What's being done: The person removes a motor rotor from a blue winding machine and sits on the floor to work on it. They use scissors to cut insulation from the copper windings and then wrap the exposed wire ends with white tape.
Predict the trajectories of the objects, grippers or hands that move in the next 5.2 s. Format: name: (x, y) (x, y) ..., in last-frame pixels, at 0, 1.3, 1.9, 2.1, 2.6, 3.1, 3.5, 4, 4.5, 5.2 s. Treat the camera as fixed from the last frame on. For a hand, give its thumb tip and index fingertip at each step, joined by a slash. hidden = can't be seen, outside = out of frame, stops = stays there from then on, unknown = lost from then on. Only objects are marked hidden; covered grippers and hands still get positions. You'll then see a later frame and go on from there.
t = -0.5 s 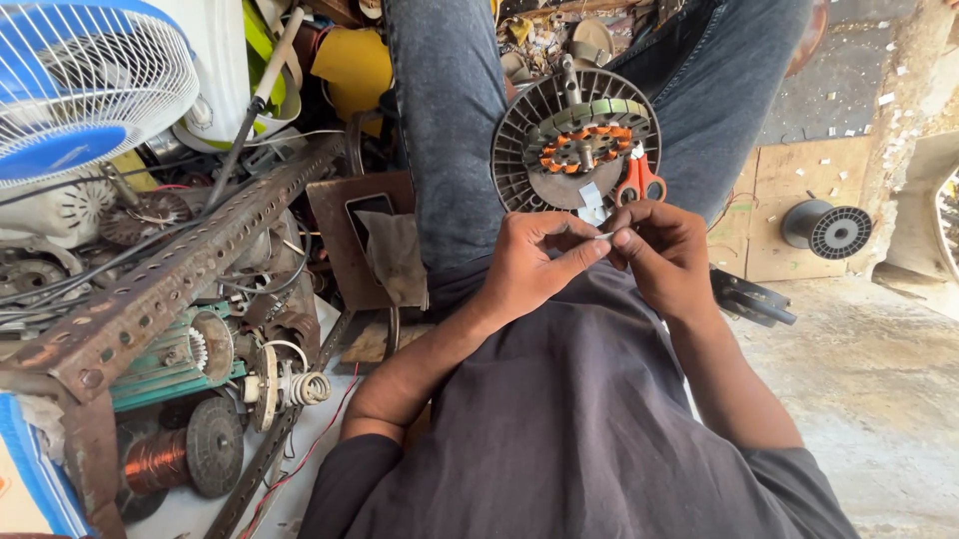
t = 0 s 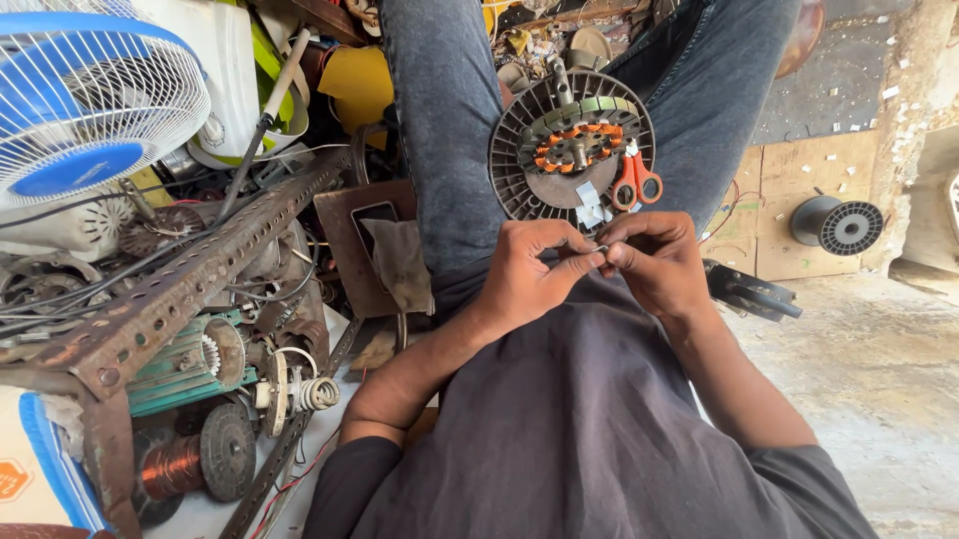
motor rotor with copper windings and shaft: (577, 142) (577, 142) (577, 142) (577, 142) (576, 174) (578, 181) stops
small white insulation piece: (602, 250) (594, 237) (596, 237) (593, 230) (607, 213) (609, 195) (600, 207) (591, 199) (596, 198) (615, 205)
left hand: (602, 256)/(591, 252) (592, 234)/(588, 233) (597, 238)/(592, 232) (593, 232)/(590, 229) (577, 188)/(559, 149) (577, 204)/(568, 164) (573, 206)/(572, 178) (579, 203)/(570, 184) (579, 202)/(570, 183) (601, 200)/(587, 170)
right hand: (613, 250)/(608, 245) (602, 243)/(604, 233) (604, 236)/(605, 232) (599, 233)/(603, 222) (618, 214)/(623, 209) (615, 192)/(619, 194) (607, 202)/(612, 203) (598, 199)/(604, 197) (604, 197)/(608, 199) (623, 195)/(628, 201)

